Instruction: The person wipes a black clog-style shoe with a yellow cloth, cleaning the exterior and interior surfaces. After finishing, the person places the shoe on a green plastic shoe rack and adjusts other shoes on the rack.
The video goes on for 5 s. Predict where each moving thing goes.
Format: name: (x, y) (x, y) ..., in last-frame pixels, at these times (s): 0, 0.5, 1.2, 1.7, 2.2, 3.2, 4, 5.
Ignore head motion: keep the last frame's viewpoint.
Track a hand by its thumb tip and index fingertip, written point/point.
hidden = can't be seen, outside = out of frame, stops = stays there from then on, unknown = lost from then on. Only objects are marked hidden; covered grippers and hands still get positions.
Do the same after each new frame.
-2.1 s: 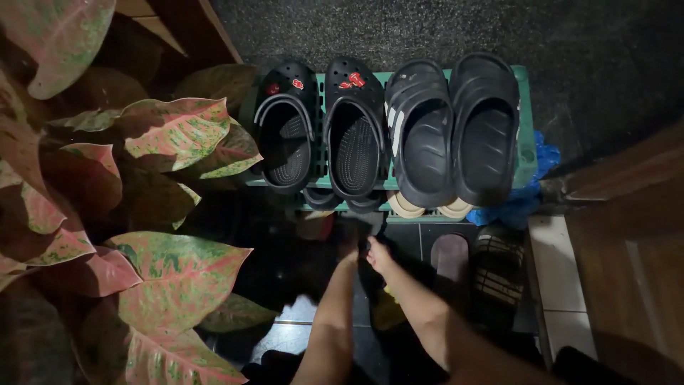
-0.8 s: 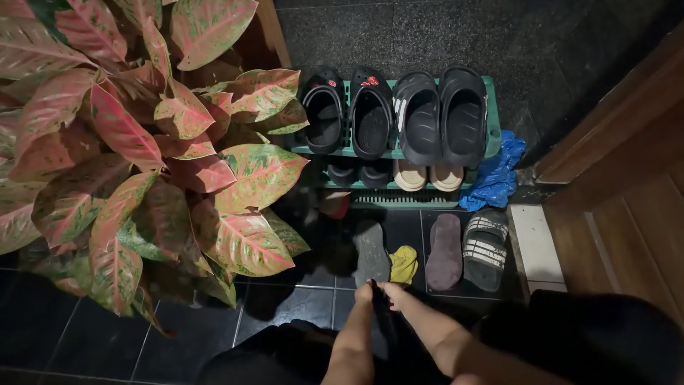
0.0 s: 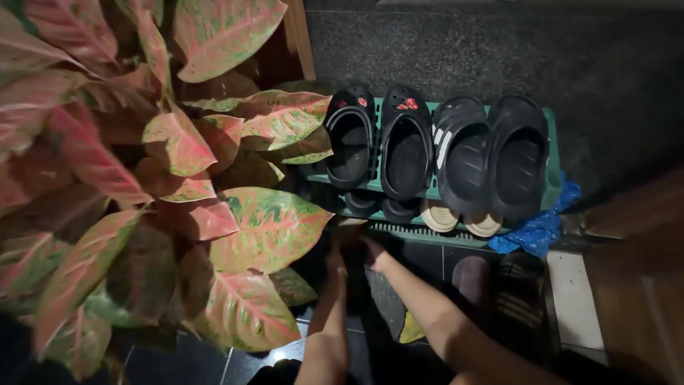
yellow and grey cloth: (413, 327) (413, 327) (413, 327) (413, 327) (413, 327) (413, 327) (413, 327) (411, 311)
beige flip-flops with yellow straps: (351, 226) (351, 230) (324, 270) (312, 312) (308, 319) stops
red flip-flop: hidden hidden (343, 226) (343, 226) (343, 226) (339, 241) (337, 302) (344, 315)
dark red flip-flop: (344, 241) (344, 241) (344, 241) (344, 241) (322, 275) (307, 279) hidden hidden
left hand: (340, 241)/(341, 238) (335, 237)/(343, 232) (323, 306)/(334, 307) (324, 331)/(331, 336) (331, 268)/(307, 268) (332, 263)/(321, 261) (341, 344)/(336, 348) (387, 313)/(377, 304)
right hand: (362, 236)/(355, 241) (355, 231)/(348, 230) (336, 295)/(339, 296) (330, 322)/(332, 328) (353, 251)/(352, 253) (343, 256)/(339, 252) (364, 332)/(363, 334) (416, 307)/(421, 301)

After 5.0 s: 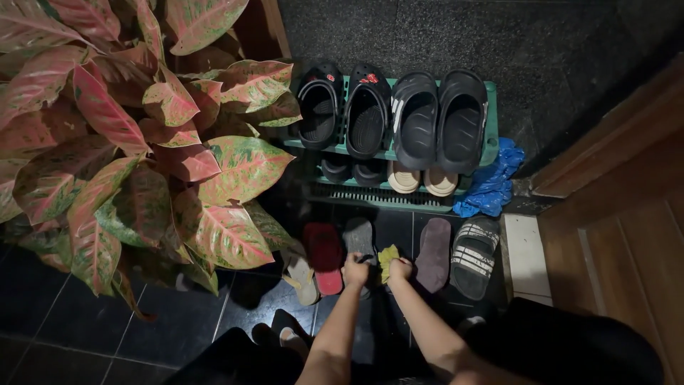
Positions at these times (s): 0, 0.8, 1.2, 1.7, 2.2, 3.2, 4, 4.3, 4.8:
yellow and grey cloth: (389, 262) (394, 286) (383, 275) (395, 297) (410, 300) (403, 259) (389, 204) (388, 218) (393, 204)
left hand: (367, 262)/(359, 256) (371, 243)/(378, 234) (349, 255)/(350, 242) (349, 283)/(348, 278) (355, 261)/(341, 250) (370, 231)/(361, 227) (362, 208)/(355, 193) (361, 209)/(357, 197) (367, 207)/(360, 192)
right hand: (394, 260)/(398, 255) (401, 262)/(394, 262) (411, 263)/(422, 246) (456, 259)/(461, 244) (460, 272)/(429, 245) (431, 240)/(417, 232) (372, 205)/(371, 190) (383, 204)/(382, 197) (372, 208)/(365, 195)

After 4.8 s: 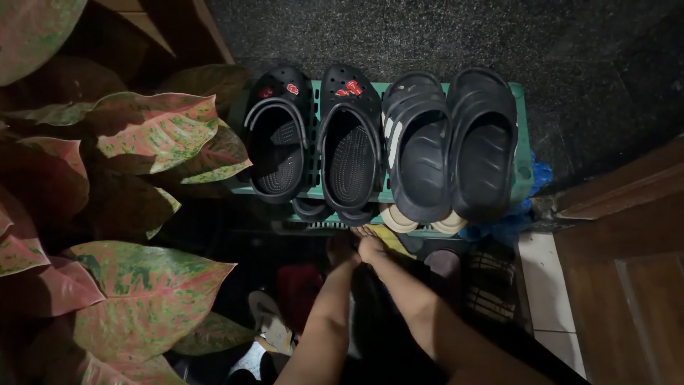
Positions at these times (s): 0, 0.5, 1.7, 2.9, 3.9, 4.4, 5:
yellow and grey cloth: (389, 242) (410, 270) (408, 261) (347, 238) (319, 240) (321, 237) (314, 239)
left hand: (358, 252)/(348, 231) (356, 251)/(347, 232) (356, 246)/(348, 227) (366, 229)/(350, 218) (300, 224)/(298, 220) (306, 232)/(301, 229) (308, 245)/(305, 243)
right hand: (362, 243)/(354, 226) (423, 240)/(426, 236) (421, 235)/(425, 229) (371, 250)/(375, 235) (353, 260)/(362, 243) stops

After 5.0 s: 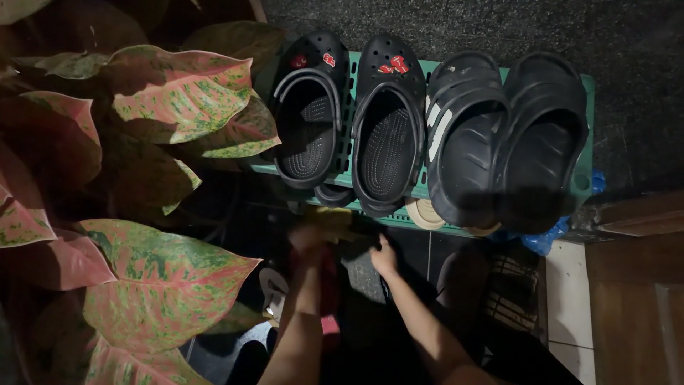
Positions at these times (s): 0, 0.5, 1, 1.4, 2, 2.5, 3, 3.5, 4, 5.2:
yellow and grey cloth: (329, 222) (320, 221) (322, 229) (327, 229) (323, 225) (321, 227) (336, 227) (299, 217) (369, 225) (401, 229)
left hand: (323, 228)/(319, 226) (315, 222)/(312, 218) (311, 216)/(308, 210) (337, 242)/(336, 235) (310, 209)/(304, 207) (313, 211)/(296, 214) (304, 217)/(293, 215) (329, 238)/(301, 202) (335, 214)/(332, 210) (434, 218)/(426, 205)
right hand: (372, 247)/(380, 233) (371, 249)/(379, 235) (371, 247)/(378, 233) (369, 250)/(375, 236) (370, 250)/(373, 237) (369, 248)/(373, 237) (370, 251)/(374, 240) (368, 253)/(375, 242) (394, 246)/(397, 237) (453, 252)/(449, 247)

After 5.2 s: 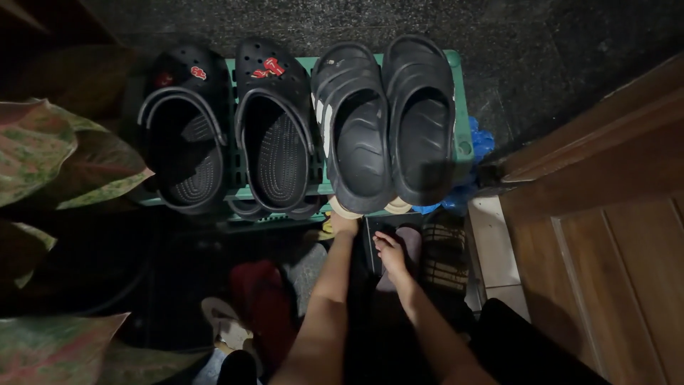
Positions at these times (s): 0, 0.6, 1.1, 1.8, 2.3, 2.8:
yellow and grey cloth: (329, 228) (369, 246) (353, 337) outside outside outside
left hand: (357, 209)/(348, 199) (368, 257)/(372, 236) (348, 329)/(333, 316) outside outside outside
right hand: (377, 238)/(374, 234) (392, 240)/(392, 233) (363, 327)/(361, 319) outside/(407, 375) outside outside/(486, 369)

